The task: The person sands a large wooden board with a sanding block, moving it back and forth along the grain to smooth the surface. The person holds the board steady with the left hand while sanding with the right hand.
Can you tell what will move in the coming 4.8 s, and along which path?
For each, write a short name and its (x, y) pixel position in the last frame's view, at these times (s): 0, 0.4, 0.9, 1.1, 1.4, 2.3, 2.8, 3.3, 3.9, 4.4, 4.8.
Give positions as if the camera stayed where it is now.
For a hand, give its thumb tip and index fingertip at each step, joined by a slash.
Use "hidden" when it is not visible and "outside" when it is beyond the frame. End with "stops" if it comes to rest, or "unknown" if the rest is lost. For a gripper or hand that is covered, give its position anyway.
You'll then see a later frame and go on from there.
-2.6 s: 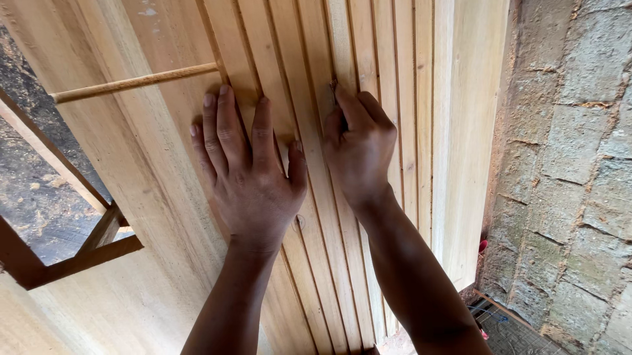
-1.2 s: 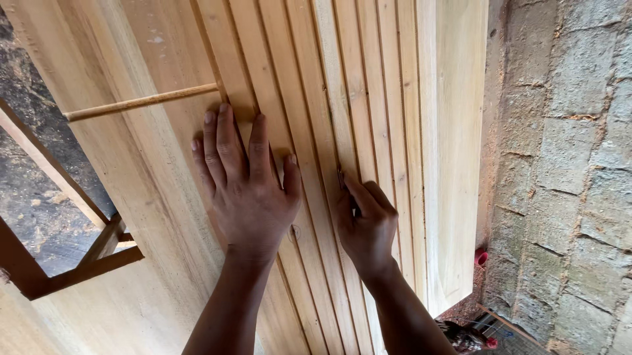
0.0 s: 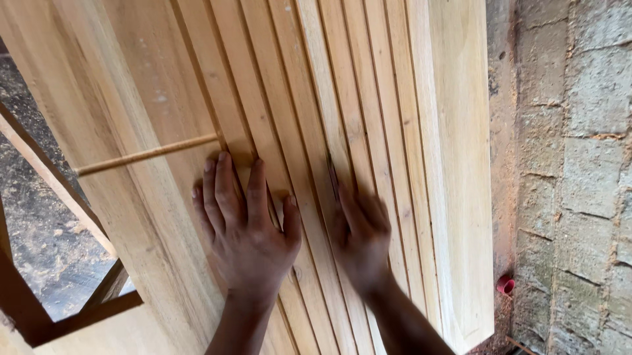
folded reddish-brown sandpaper: (334, 178) (345, 234) (362, 322) outside outside outside (345, 320) (348, 322) (350, 324) stops
left hand: (285, 193)/(255, 160) (281, 202)/(252, 167) (293, 208)/(260, 172) (294, 270)/(255, 235) (284, 313)/(247, 283) (278, 308)/(242, 283) (280, 308)/(243, 282) stops
right hand: (339, 192)/(337, 167) (354, 259)/(354, 242) (365, 344)/(370, 333) outside outside outside (356, 345)/(355, 334) (359, 338)/(356, 325) (360, 331)/(357, 332) (357, 321)/(353, 325) (360, 326)/(355, 328)

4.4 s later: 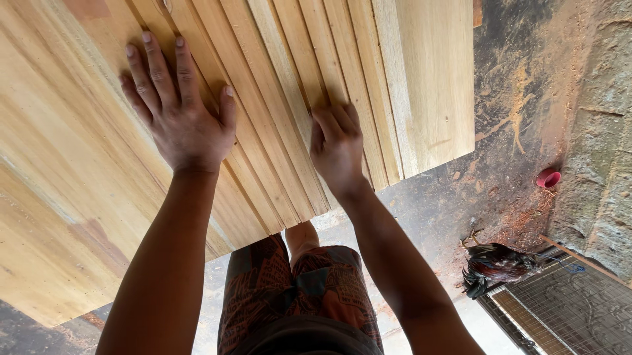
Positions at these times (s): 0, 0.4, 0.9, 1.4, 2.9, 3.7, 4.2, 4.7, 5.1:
folded reddish-brown sandpaper: (314, 123) (315, 123) (309, 107) (320, 132) (301, 79) outside (297, 65) (296, 54) outside
left hand: (222, 79)/(177, 35) (222, 78)/(178, 33) (224, 79)/(180, 33) (222, 75)/(175, 27) (218, 70)/(174, 22) (221, 69)/(175, 15) (219, 68)/(172, 15) (221, 68)/(176, 15) (223, 70)/(179, 19)
right hand: (320, 119)/(315, 121) (323, 125)/(317, 123) (318, 109)/(312, 108) (337, 158)/(331, 140) (315, 101)/(310, 76) (294, 11)/outside (309, 93)/(300, 68) (312, 71)/(295, 34) outside

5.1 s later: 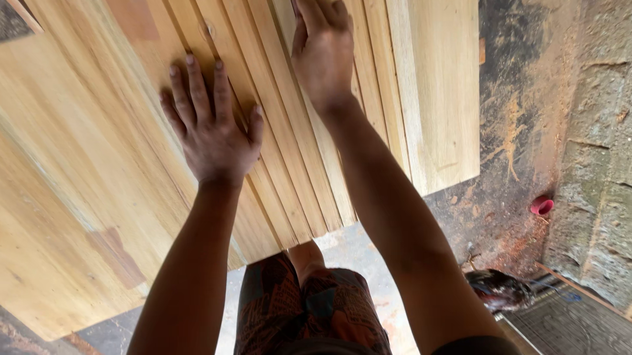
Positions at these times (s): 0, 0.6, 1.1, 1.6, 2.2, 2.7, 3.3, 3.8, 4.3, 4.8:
folded reddish-brown sandpaper: (294, 7) (328, 138) (349, 193) (336, 166) (338, 163) (329, 136) (328, 134) (335, 148) (304, 42) (337, 159)
left hand: (253, 101)/(217, 57) (253, 102)/(215, 59) (251, 96)/(211, 58) (249, 96)/(206, 57) (252, 96)/(211, 58) (250, 94)/(208, 55) (251, 92)/(210, 51) stops
right hand: (307, 22)/outside (342, 174)/(337, 158) (351, 212)/(345, 200) (349, 204)/(342, 182) (348, 196)/(343, 173) (339, 168)/(333, 139) (344, 162)/(338, 138) (353, 175)/(346, 155) (330, 92)/(318, 59) (355, 185)/(347, 162)

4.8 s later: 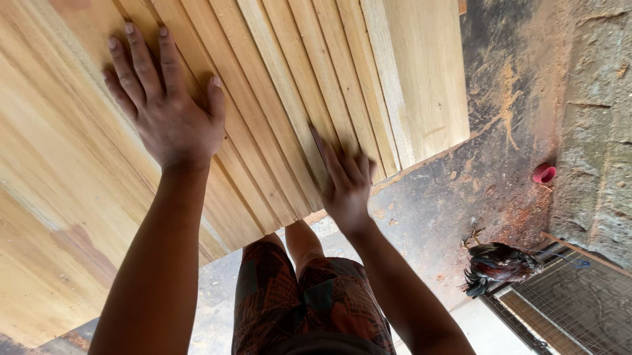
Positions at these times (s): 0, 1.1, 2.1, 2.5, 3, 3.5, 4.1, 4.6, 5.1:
folded reddish-brown sandpaper: (317, 140) (306, 113) (313, 130) (356, 192) (340, 147) (353, 173) (334, 138) (326, 113) (306, 41)
left hand: (210, 68)/(160, 23) (208, 66)/(157, 23) (208, 66)/(159, 20) (207, 66)/(154, 22) (207, 73)/(153, 29) (209, 71)/(156, 26) (206, 68)/(155, 23) (205, 67)/(155, 17) (205, 65)/(152, 10)
right hand: (338, 168)/(328, 142) (329, 146)/(319, 117) (334, 156)/(322, 131) (367, 215)/(364, 201) (361, 181)/(352, 163) (369, 195)/(362, 179) (352, 159)/(345, 135) (341, 133)/(334, 104) (328, 62)/(307, 18)

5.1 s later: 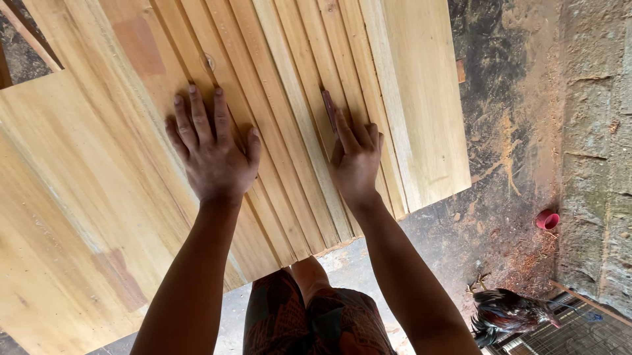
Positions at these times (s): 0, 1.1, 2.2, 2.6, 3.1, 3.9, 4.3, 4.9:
folded reddish-brown sandpaper: (330, 108) (317, 79) (371, 208) (364, 192) (365, 197) (356, 163) (355, 163) (340, 111)
left hand: (250, 126)/(215, 87) (252, 124)/(217, 87) (238, 119)/(198, 84) (235, 123)/(197, 86) (238, 125)/(200, 90) (239, 124)/(200, 88) (240, 123)/(201, 87) (243, 124)/(205, 87)
right hand: (347, 124)/(332, 94) (332, 100)/(325, 69) (381, 229)/(378, 215) (378, 208)/(375, 191) (384, 218)/(379, 200) (379, 194)/(371, 170) (374, 185)/(369, 163) (360, 144)/(353, 118)

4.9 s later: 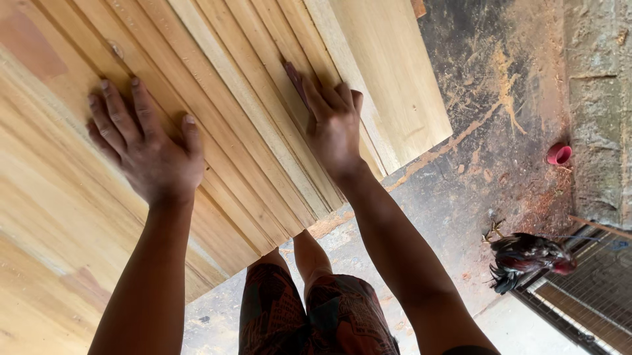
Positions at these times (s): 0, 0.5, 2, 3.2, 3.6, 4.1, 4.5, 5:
folded reddish-brown sandpaper: (294, 79) (280, 47) (265, 14) outside outside outside outside (299, 71)
left hand: (184, 110)/(133, 75) (185, 110)/(132, 73) (185, 103)/(132, 67) (189, 101)/(137, 60) (188, 100)/(135, 58) (187, 98)/(134, 56) stops
right hand: (325, 113)/(309, 84) (309, 84)/(297, 57) (301, 49)/(281, 19) outside outside outside outside (312, 79)/(302, 53)

